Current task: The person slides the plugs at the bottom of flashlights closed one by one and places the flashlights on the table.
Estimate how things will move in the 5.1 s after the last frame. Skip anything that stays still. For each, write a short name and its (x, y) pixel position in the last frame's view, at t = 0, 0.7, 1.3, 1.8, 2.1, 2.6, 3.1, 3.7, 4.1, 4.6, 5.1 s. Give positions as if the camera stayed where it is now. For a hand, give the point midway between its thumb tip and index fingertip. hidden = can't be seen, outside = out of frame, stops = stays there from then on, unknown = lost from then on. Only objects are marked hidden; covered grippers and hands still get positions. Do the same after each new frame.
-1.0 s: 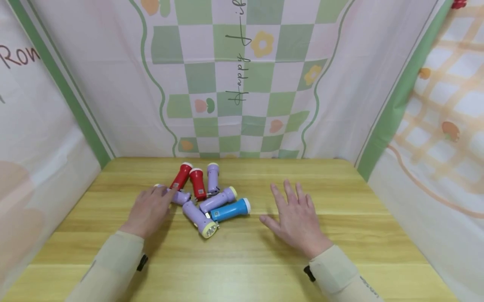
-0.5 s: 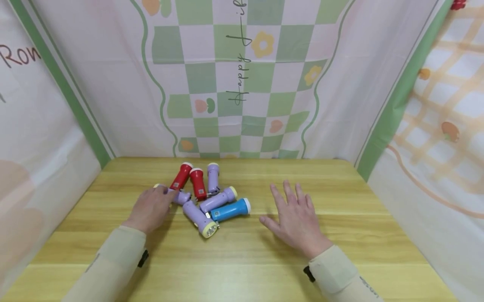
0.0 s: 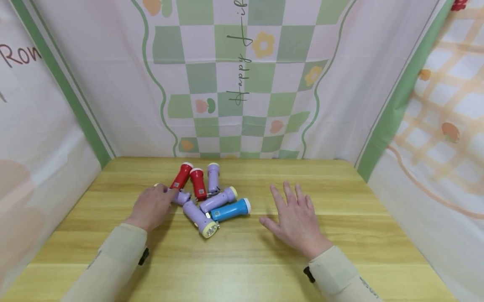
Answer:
purple flashlight with yellow rim: (172, 195) (168, 196) (167, 197) (166, 198) (165, 198) (162, 200) (158, 204) (158, 206) (157, 208) (158, 211) (162, 214)
left hand: (184, 198) (180, 199) (179, 200) (178, 197) (178, 199) (176, 202) (174, 207) (174, 211) (173, 210) (176, 217) (181, 220)

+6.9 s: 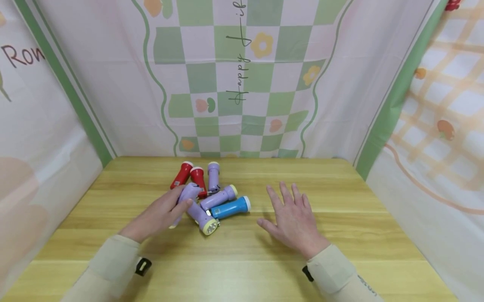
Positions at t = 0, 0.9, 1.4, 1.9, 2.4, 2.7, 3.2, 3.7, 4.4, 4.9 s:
purple flashlight with yellow rim: (183, 203) (195, 206) (209, 207) (217, 210) (222, 212) (224, 214) (228, 217) (229, 217) stops
left hand: (203, 194) (218, 203) (227, 202) (233, 206) (238, 208) (240, 209) (245, 214) (246, 214) (245, 216) (246, 220)

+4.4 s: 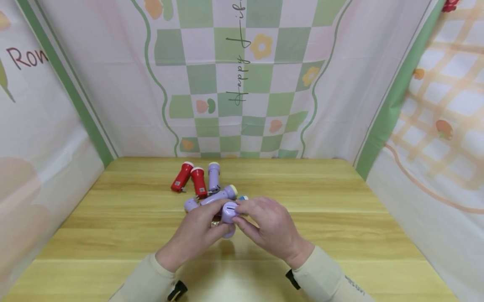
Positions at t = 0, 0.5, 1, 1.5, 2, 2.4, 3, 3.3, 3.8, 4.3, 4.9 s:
right hand: (244, 214) (243, 217) (242, 221) (242, 222) (241, 222) (240, 222) (240, 223) (240, 223) (239, 222) stops

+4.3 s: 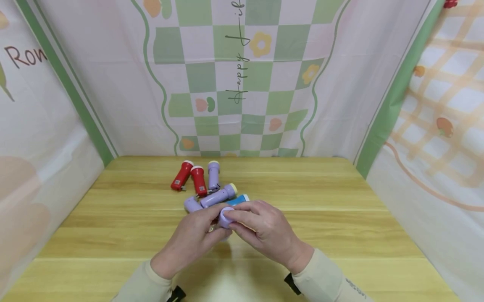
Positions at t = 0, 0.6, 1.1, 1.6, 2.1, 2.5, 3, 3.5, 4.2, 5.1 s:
purple flashlight with yellow rim: (226, 221) (225, 219) (225, 217) (220, 215) (206, 210) (184, 201) (156, 195) (141, 200) (139, 202) (135, 202)
left hand: (244, 220) (245, 219) (244, 218) (238, 216) (226, 212) (201, 202) (173, 198) (160, 201) (156, 207) (152, 210)
right hand: (238, 220) (238, 217) (239, 216) (236, 216) (244, 215) (246, 216) (248, 218) (250, 217) (257, 216) (259, 218)

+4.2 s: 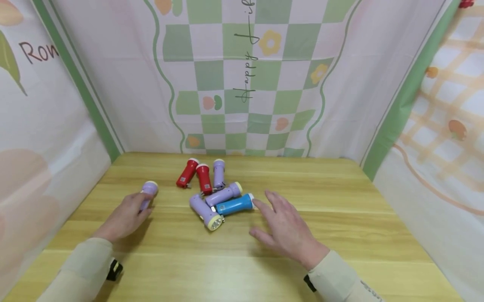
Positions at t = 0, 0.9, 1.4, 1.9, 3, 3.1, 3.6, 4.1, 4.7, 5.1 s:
left hand: (162, 204) (158, 206) (158, 203) (159, 202) (170, 201) (173, 200) (201, 203) (211, 207) (213, 206) (213, 203)

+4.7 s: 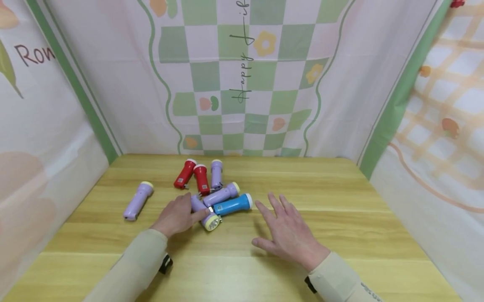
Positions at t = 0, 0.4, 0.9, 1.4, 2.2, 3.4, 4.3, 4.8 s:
purple flashlight with yellow rim: (203, 212) (203, 212) (203, 212) (204, 214) (201, 215) (196, 219) (209, 217) (219, 217)
left hand: (210, 206) (210, 203) (211, 202) (211, 200) (211, 201) (213, 205) (226, 207) (235, 208)

